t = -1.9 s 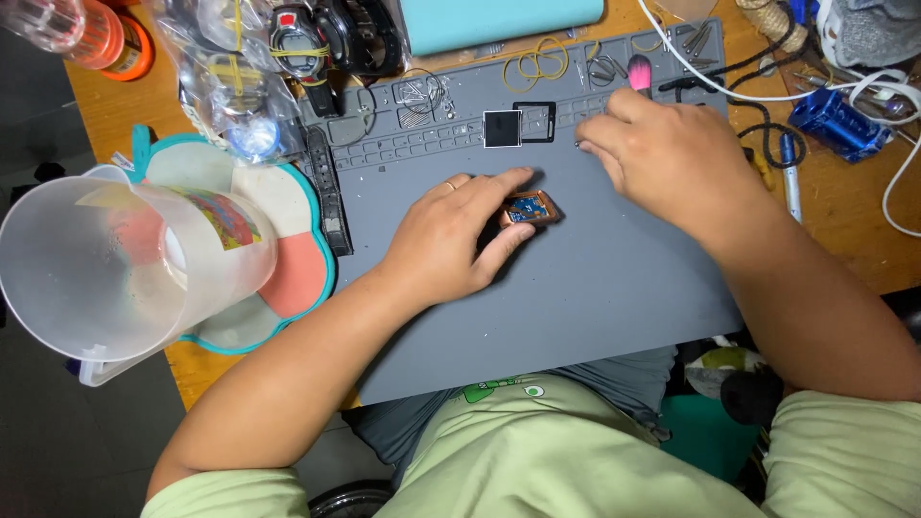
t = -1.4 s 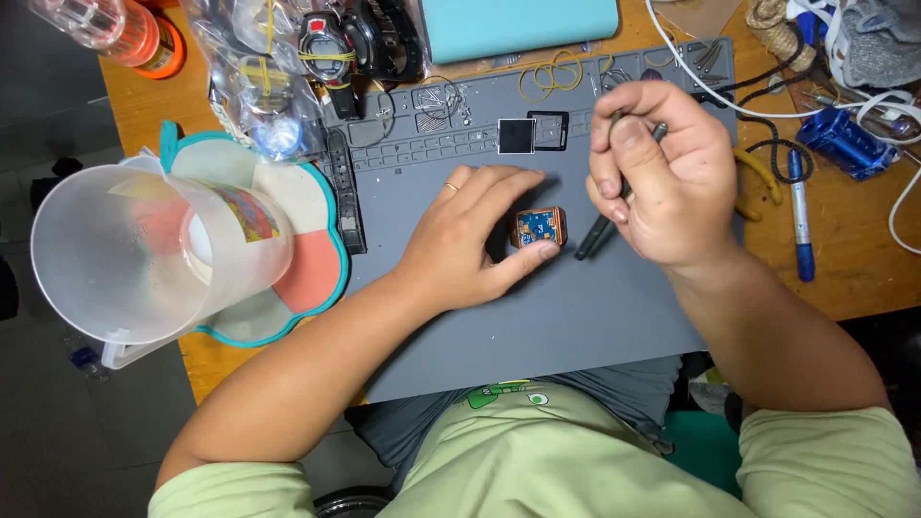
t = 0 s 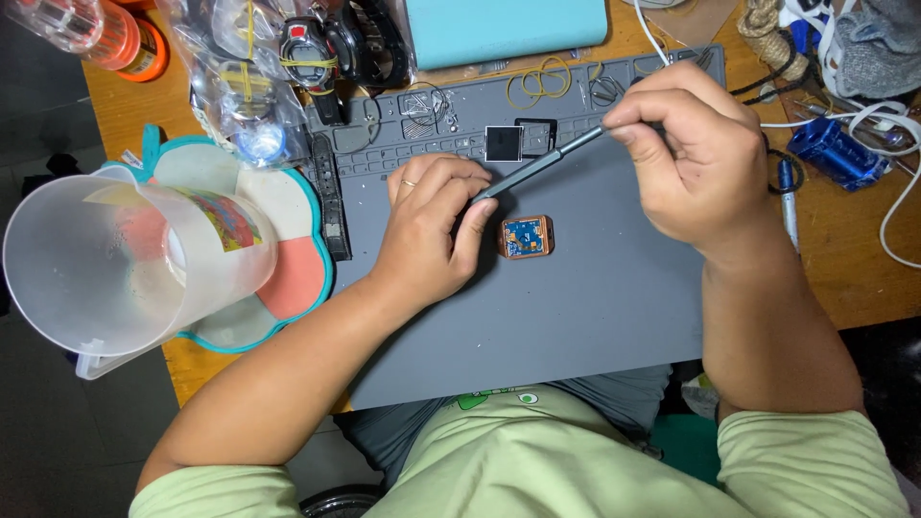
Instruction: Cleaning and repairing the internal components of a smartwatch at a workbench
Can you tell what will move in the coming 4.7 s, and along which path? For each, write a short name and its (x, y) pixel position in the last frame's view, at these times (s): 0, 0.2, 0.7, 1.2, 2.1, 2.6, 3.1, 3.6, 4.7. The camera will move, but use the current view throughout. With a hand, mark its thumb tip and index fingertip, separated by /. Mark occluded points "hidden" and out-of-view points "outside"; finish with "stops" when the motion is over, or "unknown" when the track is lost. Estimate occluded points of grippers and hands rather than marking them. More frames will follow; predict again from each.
smartwatch body with copper rim: (525, 236) (525, 236) (525, 236) (528, 232) (511, 207) (515, 209) (499, 195) (500, 208) (504, 219)
dark maroon watch back cover: hidden hidden hidden hidden (510, 204) (513, 207) (496, 191) (499, 206) (503, 215)
dark gray precision screwdriver: (544, 163) (536, 162) (537, 169) (660, 161) (565, 211) (648, 172) (667, 197) (667, 213) (684, 189)
small metal screwdriver bit: hidden hidden (611, 104) (576, 96) (551, 123) (571, 89) (547, 196) (542, 203) (546, 212)
left hand: (490, 201)/(487, 196) (479, 192)/(477, 187) (495, 217)/(493, 220) (529, 257)/(529, 180) (494, 226)/(486, 158) (523, 240)/(509, 187) (502, 226)/(491, 167) (496, 229)/(503, 174) (504, 235)/(509, 192)
right hand: (622, 112)/(612, 120) (608, 129)/(599, 131) (553, 176)/(560, 142) (598, 127)/(584, 111) (522, 237)/(537, 197) (618, 166)/(589, 129) (619, 206)/(601, 183) (605, 221)/(593, 196) (581, 207)/(574, 207)

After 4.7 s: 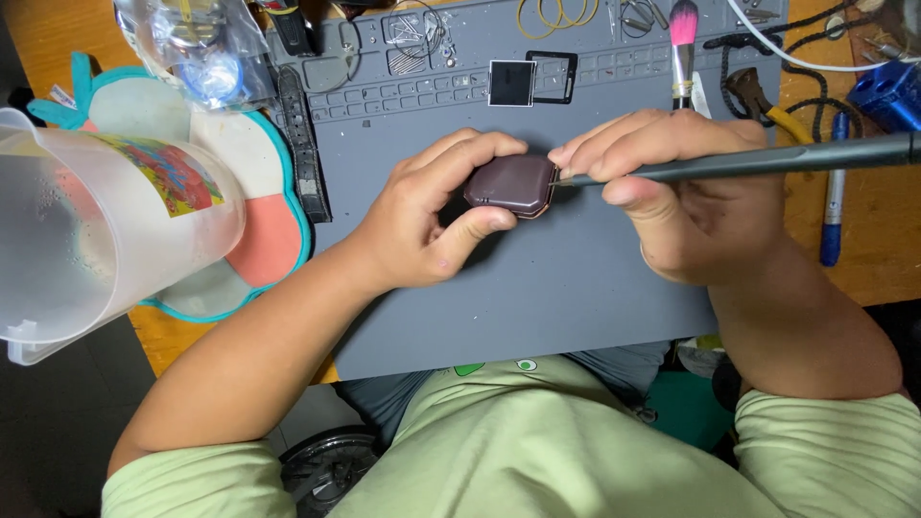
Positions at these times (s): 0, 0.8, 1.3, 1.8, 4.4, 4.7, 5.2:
smartwatch body with copper rim: (511, 189) (506, 181) (509, 205) (505, 187) (531, 222) stops
dark maroon watch back cover: (509, 184) (504, 177) (508, 201) (500, 183) (531, 221) stops
dark gray precision screwdriver: (755, 161) (759, 155) (761, 171) (744, 204) hidden (640, 55) (634, 58)
small metal screwdriver bit: (564, 181) (559, 174) (562, 198) (550, 177) (498, 140) stops
left hand: (511, 210)/(519, 154) (510, 207)/(509, 145) (506, 228)/(530, 183) (503, 218)/(522, 163) (487, 159)/(498, 121) (485, 166)/(495, 127) (479, 170)/(490, 131)
right hand: (613, 180)/(601, 177) (611, 162)/(599, 161) (607, 200)/(596, 191) (616, 199)/(596, 184) unknown

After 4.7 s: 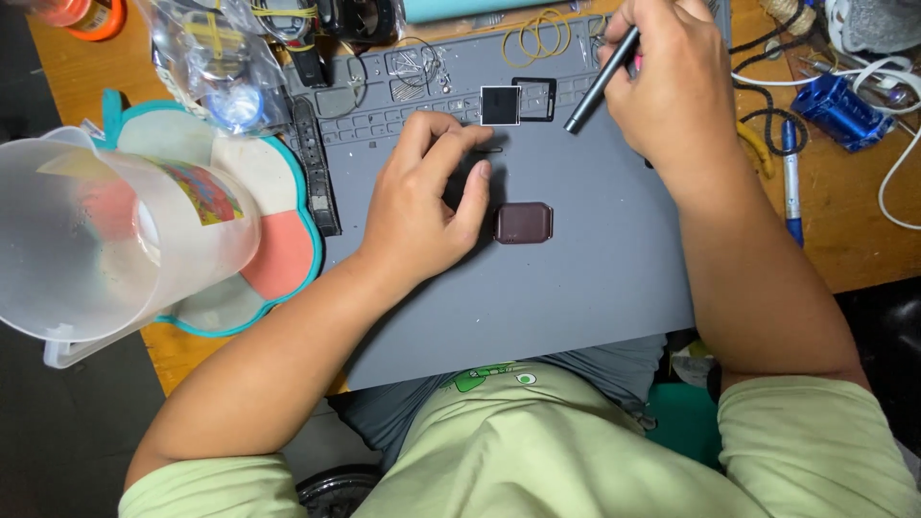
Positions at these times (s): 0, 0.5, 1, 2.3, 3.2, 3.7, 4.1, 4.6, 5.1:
smartwatch body with copper rim: (524, 223) (524, 223) (524, 223) (524, 223) (508, 182) (495, 171) (495, 165) (505, 178) (523, 193)
dark maroon watch back cover: (524, 223) (524, 223) (524, 223) (524, 223) (506, 175) (495, 162) (493, 157) (502, 157) (526, 152)
small battery with yellow tape: hidden hidden hidden hidden hidden hidden hidden (510, 178) (531, 197)
dark gray precision screwdriver: (607, 73) (603, 76) (591, 175) (622, 154) (686, 194) (674, 197) (673, 182) (673, 203) (673, 167)
small metal screwdriver bit: hidden hidden (520, 167) (497, 165) (554, 175) (543, 172) (538, 168) (542, 172) (548, 124)
left hand: (482, 166)/(489, 133) (477, 170)/(485, 136) (502, 175)/(508, 145) (486, 168)/(489, 162) (504, 203)/(495, 138) (481, 183)/(454, 112) (483, 177)/(459, 108) (494, 197)/(463, 116) (516, 217)/(497, 132)
right hand: (617, 49)/(618, 42) (624, 54)/(618, 45) (531, 171)/(575, 165) (549, 172)/(547, 156) (617, 199)/(596, 177) (597, 194)/(586, 175) (574, 173)/(571, 172) (599, 200)/(572, 177) (595, 149)/(578, 133)

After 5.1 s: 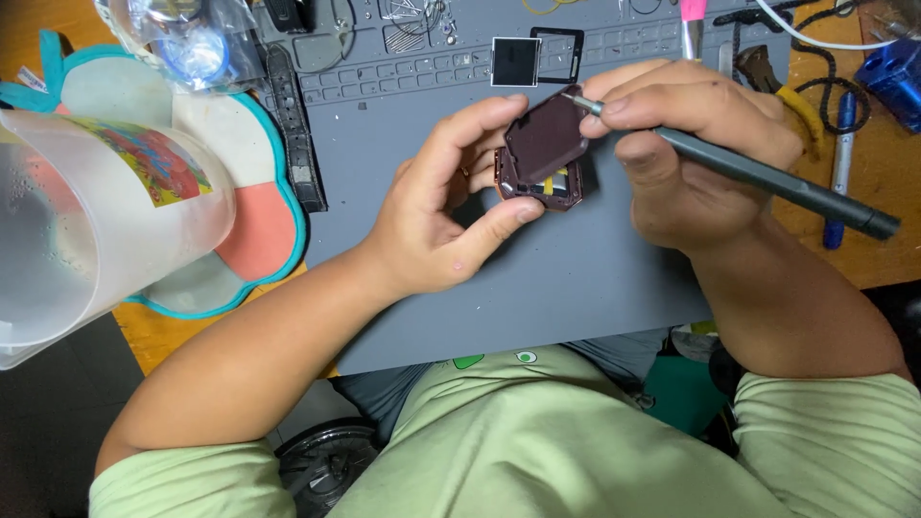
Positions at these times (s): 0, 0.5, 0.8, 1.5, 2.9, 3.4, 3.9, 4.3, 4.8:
smartwatch body with copper rim: (538, 178) (542, 244) (545, 227) (544, 195) (510, 118) (512, 130) (517, 139) (497, 254) (489, 245)
dark maroon watch back cover: (548, 134) (615, 35) (607, 34) (624, 68) (593, 80) stops
small battery with yellow tape: (548, 184) (554, 242) (555, 226) (551, 196) (525, 127) (531, 138) (518, 186) stops
dark gray precision screwdriver: (741, 168) (775, 76) (668, 62) (640, 91) (682, 174) (708, 152) (728, 107) (595, 160) (578, 170)
small metal screwdriver bit: (580, 101) hidden hidden hidden (546, 112) (553, 117) (554, 87) (554, 69) (551, 122)
left hand: (530, 211)/(511, 105) (554, 272)/(576, 217) (549, 252)/(574, 202) (538, 224)/(558, 156) (500, 153)/(491, 76) (504, 156)/(514, 101) (499, 148)/(506, 95) (508, 244)/(506, 238) (523, 216)/(516, 157)
right hand: (640, 139)/(617, 113) outside/(650, 38) (612, 59)/(660, 28) (654, 66)/(631, 83) (587, 140)/(585, 129) (594, 122)/(592, 127) (657, 55)/(623, 54) (558, 153)/(558, 138) (622, 174)/(571, 179)

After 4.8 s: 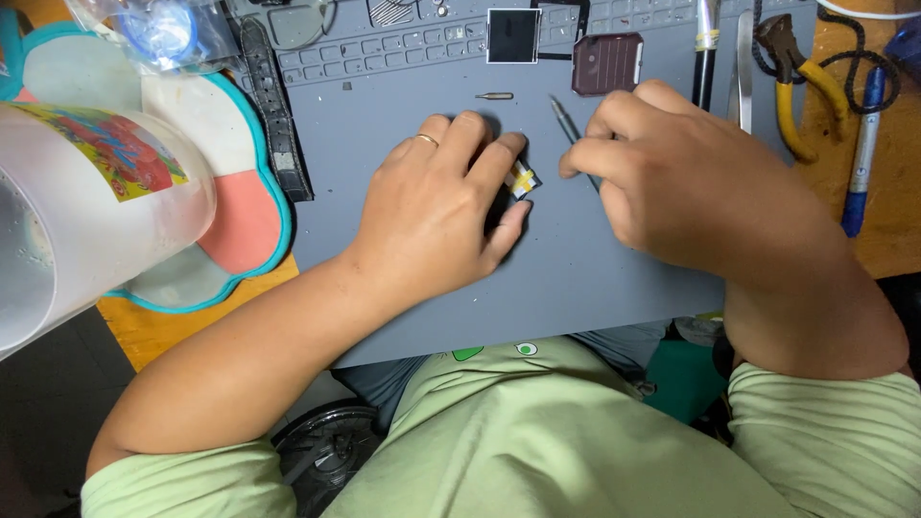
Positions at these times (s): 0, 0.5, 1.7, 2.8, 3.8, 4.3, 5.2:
small battery with yellow tape: (522, 178) (524, 145) (537, 126) (532, 165) (532, 159) (556, 89) (451, 103)
left hand: (524, 208)/(516, 144) (519, 160)/(516, 139) (519, 169)/(511, 90) (523, 177)/(548, 126) (517, 171)/(542, 125) (495, 132)/(470, 93) outside
right hand: (633, 161)/(576, 167) (540, 169)/(536, 143) (541, 149)/(545, 95) (540, 177)/(548, 169) (557, 155)/(567, 146) (570, 89)/(571, 39) (540, 104)/(551, 49)

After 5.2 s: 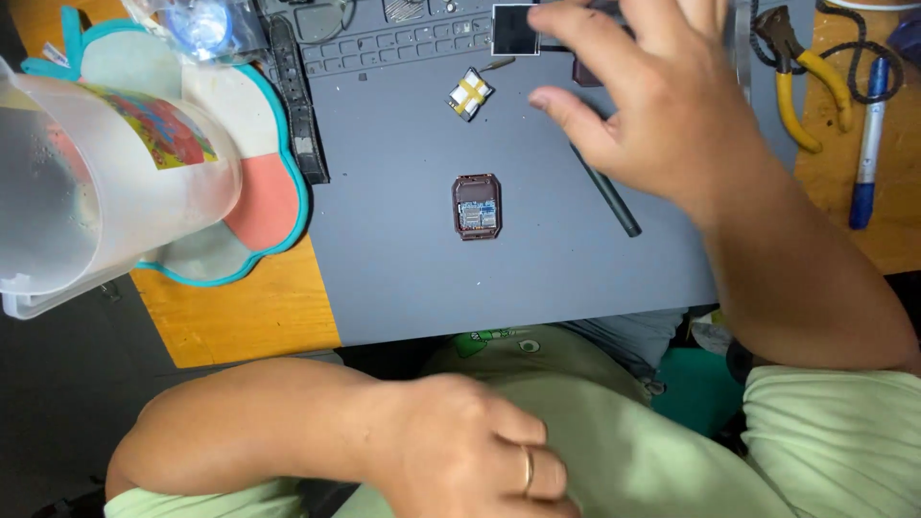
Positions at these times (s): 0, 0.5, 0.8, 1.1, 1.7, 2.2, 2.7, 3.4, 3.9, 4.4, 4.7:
smartwatch body with copper rim: (476, 206) (476, 206) (476, 206) (476, 206) (476, 206) (476, 206) (487, 192) (513, 146) (527, 152) stops
dark gray precision screwdriver: (600, 177) (587, 142) (572, 102) (658, 73) outside (563, 103) (615, 39) (675, 92) (664, 84) (651, 58) (652, 60)
small metal screwdriver bit: (498, 63) (498, 63) (498, 63) (498, 63) (498, 63) (531, 96) (534, 82) (538, 58) (535, 108) stops
small metal screwdriver bit: (547, 101) (551, 109) (558, 83) hidden hidden hidden hidden hidden hidden hidden hidden
left hand: (525, 510)/(536, 499) outside/(485, 512) (536, 237)/(516, 237) (500, 77)/(479, 44) (481, 57)/(462, 67) (500, 73)/(496, 80) (502, 193)/(458, 145) (528, 198)/(480, 114) (530, 205)/(504, 124) (509, 200)/(510, 138) (470, 205)/(510, 138)
right hand: (538, 84)/(545, 30) (569, 137)/(578, 116) (589, 117)/(574, 97) (618, 44)/(618, 51) outside (567, 109)/(556, 62) (606, 68)/(618, 40) (582, 80)/(569, 59) (549, 112)/(550, 94) (545, 96)/(548, 93) (542, 91)/(547, 98)

